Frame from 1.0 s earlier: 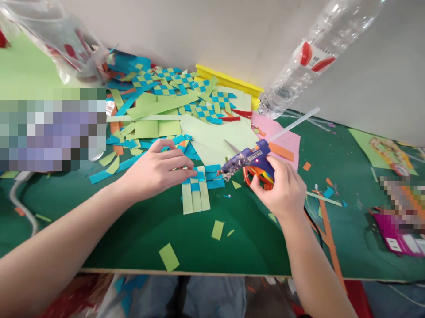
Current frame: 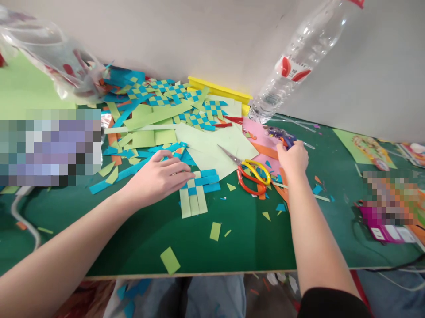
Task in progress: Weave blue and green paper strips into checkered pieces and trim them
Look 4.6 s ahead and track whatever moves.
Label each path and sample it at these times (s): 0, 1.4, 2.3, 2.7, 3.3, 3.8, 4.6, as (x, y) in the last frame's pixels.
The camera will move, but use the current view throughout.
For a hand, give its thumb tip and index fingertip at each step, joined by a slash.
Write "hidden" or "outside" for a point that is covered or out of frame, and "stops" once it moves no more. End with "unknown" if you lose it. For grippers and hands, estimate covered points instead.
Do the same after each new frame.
scissors with yellow and red handles: (246, 168) (250, 158) (235, 183) (236, 182) (239, 181) (237, 182) (243, 181)
right hand: (280, 144)/(290, 144) (252, 171)/(261, 159) (241, 180)/(246, 179) (242, 180)/(247, 179) (244, 178)/(249, 178) (242, 180)/(246, 180) (249, 178)/(253, 178)

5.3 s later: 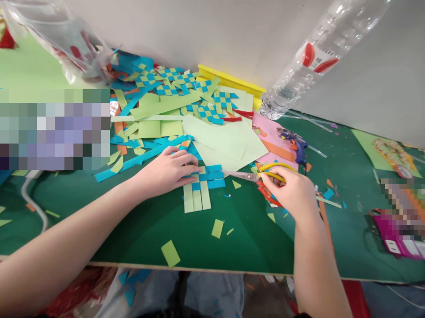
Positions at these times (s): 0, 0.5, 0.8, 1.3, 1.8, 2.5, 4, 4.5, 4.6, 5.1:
scissors with yellow and red handles: (258, 178) (262, 167) stops
small blue and green woven paper piece: (199, 183) (199, 183) (201, 184) (202, 185) (204, 164) (205, 175) stops
left hand: (197, 177)/(200, 172) (197, 176)/(197, 165) (196, 178)/(195, 165) (194, 180)/(197, 167) (188, 162)/(189, 151) (197, 186)/(198, 176) (203, 178)/(205, 179) (202, 176)/(206, 177) stops
right hand: (264, 175)/(267, 175) (272, 169)/(275, 172) (275, 170)/(277, 172) (279, 165)/(279, 169) (280, 165)/(280, 173) (279, 165)/(279, 175) (272, 167)/(271, 172) stops

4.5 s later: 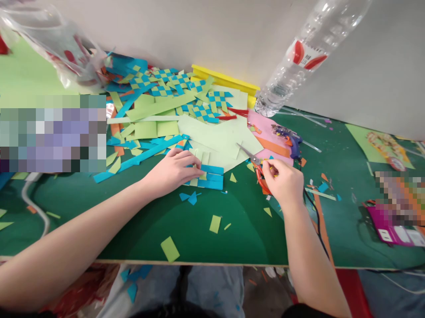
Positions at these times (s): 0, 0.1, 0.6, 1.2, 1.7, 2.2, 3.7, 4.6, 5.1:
right hand: (266, 163)/(265, 167) (266, 163)/(265, 167) (264, 163)/(264, 168) (264, 164)/(263, 168) (263, 164)/(263, 168) (263, 164)/(263, 169) (263, 165)/(261, 167) (234, 181)/(236, 181) (222, 193)/(221, 183)

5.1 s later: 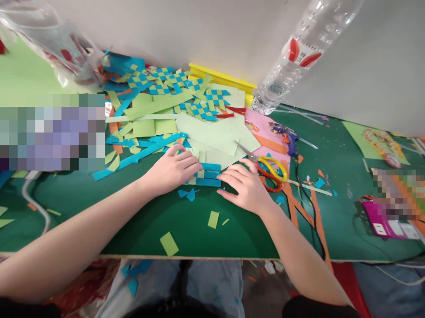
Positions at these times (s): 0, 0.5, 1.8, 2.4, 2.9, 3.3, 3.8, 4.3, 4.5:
left hand: (196, 169)/(198, 170) (194, 179)/(188, 177) (202, 181)/(204, 170) (202, 183)/(202, 175) (202, 183)/(203, 173) (194, 173)/(210, 171) (189, 172)/(200, 175) (189, 175)/(197, 177) (189, 174)/(195, 176)
right hand: (220, 189)/(219, 180) (223, 189)/(225, 185) (224, 188)/(223, 182) (216, 198)/(213, 184) (216, 199)/(214, 181) (213, 205)/(207, 180) (265, 155)/(263, 145) (296, 138)/(295, 145) (292, 143)/(293, 146)

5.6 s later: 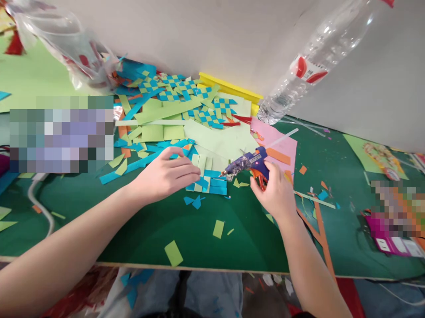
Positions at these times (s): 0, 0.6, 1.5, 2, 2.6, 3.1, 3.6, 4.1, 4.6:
purple hot glue gun: (251, 163) (240, 167) (237, 168) (237, 169) (242, 168) (263, 164) (288, 155) (302, 144) (292, 142)
right hand: (253, 177)/(262, 160) (248, 183)/(253, 161) (249, 183)/(249, 164) (250, 181)/(250, 164) (253, 181)/(254, 165) (269, 177)/(277, 161) (284, 170)/(300, 154) (296, 152)/(309, 150) (289, 146)/(304, 145)

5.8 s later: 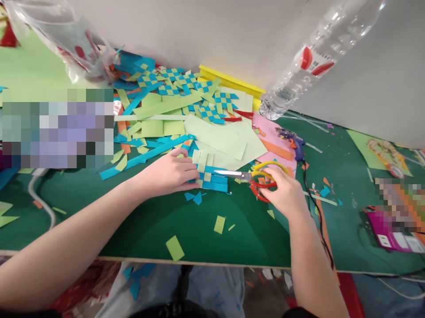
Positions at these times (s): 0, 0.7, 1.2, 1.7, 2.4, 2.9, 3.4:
scissors with yellow and red handles: (251, 177) (244, 184) (250, 185) (263, 179) (267, 165) (272, 168) (275, 171)
left hand: (201, 183)/(195, 179) (201, 183)/(194, 180) (201, 183)/(195, 180) (201, 183)/(195, 180) (200, 182)/(198, 182) (198, 183)/(194, 185) (202, 178)/(199, 169)
right hand: (263, 185)/(261, 170) (262, 186)/(254, 177) (270, 186)/(259, 177) (279, 185)/(270, 174) (270, 178)/(280, 167) (285, 171)/(287, 165) (229, 172)/(225, 170)

